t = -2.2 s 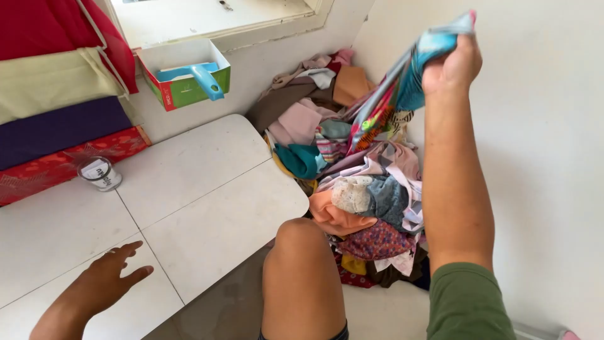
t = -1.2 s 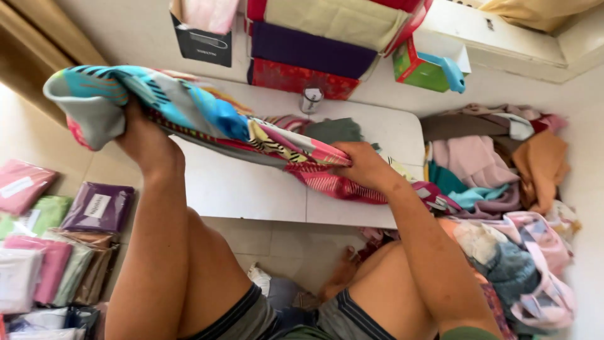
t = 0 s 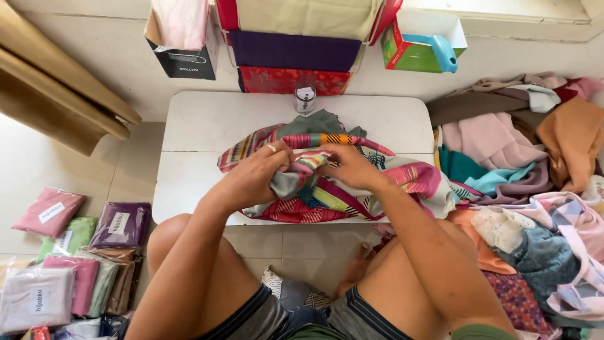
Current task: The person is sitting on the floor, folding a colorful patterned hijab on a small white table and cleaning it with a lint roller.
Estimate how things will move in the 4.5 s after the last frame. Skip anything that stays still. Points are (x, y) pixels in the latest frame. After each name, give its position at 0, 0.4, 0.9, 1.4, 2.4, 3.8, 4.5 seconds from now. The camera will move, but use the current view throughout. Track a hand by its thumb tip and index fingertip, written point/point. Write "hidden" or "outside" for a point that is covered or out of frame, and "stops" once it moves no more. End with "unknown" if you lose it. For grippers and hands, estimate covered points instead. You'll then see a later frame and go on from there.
colorful patterned hijab with magenta border: (326, 184) (316, 188) (296, 178) (309, 184) (296, 182) (308, 180) (309, 188)
left hand: (281, 190)/(279, 172) (303, 174)/(302, 150) (192, 108)/(193, 119) (282, 183)/(271, 124) (243, 148)/(244, 137) (257, 157)/(264, 152) (192, 129)/(195, 115)
right hand: (316, 172)/(313, 156) (312, 170)/(311, 160) (350, 161)/(349, 154) (327, 170)/(310, 142) (351, 159)/(340, 145) (343, 179)/(340, 169) (363, 285)/(354, 297)

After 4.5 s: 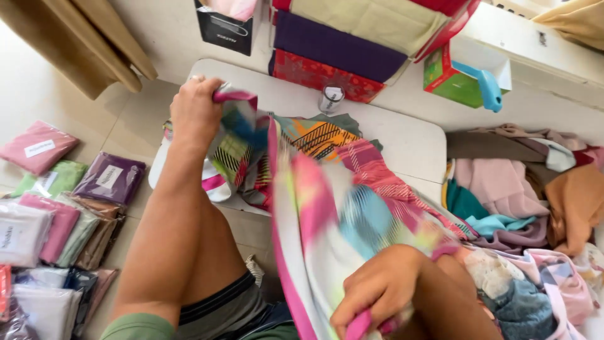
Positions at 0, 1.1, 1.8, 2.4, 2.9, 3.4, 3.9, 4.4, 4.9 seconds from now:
colorful patterned hijab with magenta border: (330, 194) (338, 189) (347, 212) (328, 200) (330, 197) (332, 195) (340, 202) (338, 200) (335, 201)
left hand: (218, 102)/(225, 88) (307, 153)/(305, 151) (293, 174)/(294, 157) (282, 140)/(287, 120) (270, 164)/(282, 135) (317, 145)/(315, 148) (325, 143)/(320, 145) (330, 149)/(329, 143) (330, 164)/(332, 150)
right hand: (368, 304)/(356, 314) (318, 194)/(308, 189) (323, 202)/(316, 198) (308, 201)/(301, 195) (337, 172)/(332, 164) (345, 153)/(343, 142) (331, 166)/(328, 161) (342, 149)/(345, 142) (348, 148)/(354, 144)

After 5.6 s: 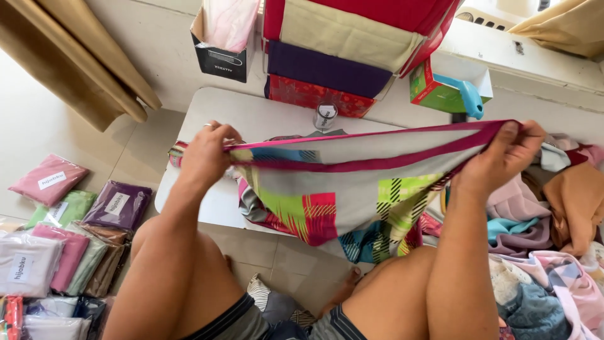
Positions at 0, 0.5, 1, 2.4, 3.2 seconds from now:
colorful patterned hijab with magenta border: (340, 194) (323, 190) (332, 188) (317, 201) (257, 190)
left hand: (229, 157)/(235, 144) (149, 163)/(151, 138) (169, 171)/(181, 169) (293, 159)/(292, 159) (94, 71)/(92, 70)
right hand: (510, 126)/(515, 127) (440, 134)/(445, 132) (471, 129)/(472, 128) (290, 159)/(303, 126) (304, 197)/(310, 193)

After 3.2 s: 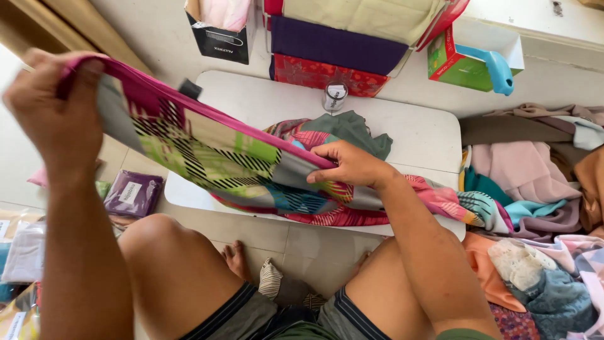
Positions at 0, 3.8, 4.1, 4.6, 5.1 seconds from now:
colorful patterned hijab with magenta border: (264, 175) (266, 177) (276, 177) (268, 161) (348, 194)
left hand: (99, 58)/(96, 57) (209, 75)/(227, 54) (247, 48)/(265, 44) (85, 14)/(85, 14) (301, 127)/(308, 114)
right hand: (312, 182)/(319, 177) (288, 213)/(286, 203) (255, 209)/(262, 199) (457, 151)/(453, 139) (263, 210)/(295, 155)

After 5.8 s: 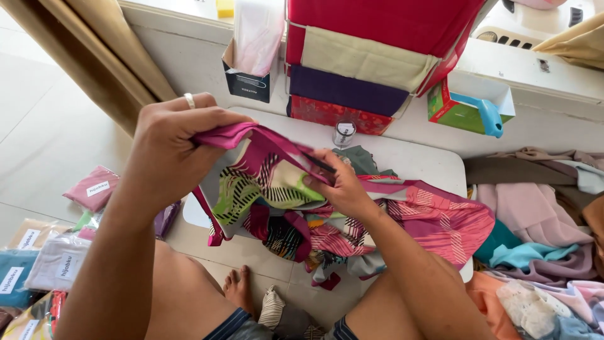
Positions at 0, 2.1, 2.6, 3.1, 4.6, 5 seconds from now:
colorful patterned hijab with magenta border: (321, 203) (282, 195) (284, 184) (308, 200) (289, 177) (291, 183)
right hand: (304, 185)/(305, 158) (413, 200)/(413, 197) (367, 179)/(369, 175) (339, 185)/(347, 188) (404, 153)/(405, 144) (413, 153)/(408, 148)

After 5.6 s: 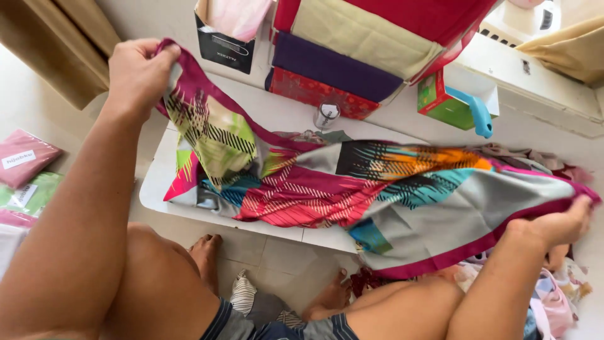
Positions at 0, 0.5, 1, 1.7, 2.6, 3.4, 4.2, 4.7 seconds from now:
colorful patterned hijab with magenta border: (330, 184) (310, 188) (305, 183) (304, 178) (312, 176) (206, 170) (261, 160) (237, 175)
left hand: (174, 51)/(180, 57) (278, 118)/(278, 123) (305, 150)/(303, 146) (309, 152)/(309, 149) (301, 171)/(304, 164) outside unknown
right hand: (582, 196)/(581, 196) (373, 170)/(374, 164) (320, 157)/(323, 153) (322, 154)/(320, 144) (356, 145)/(325, 147) (342, 207)/(355, 190) (531, 283)/(541, 257) (432, 252)/(448, 223)

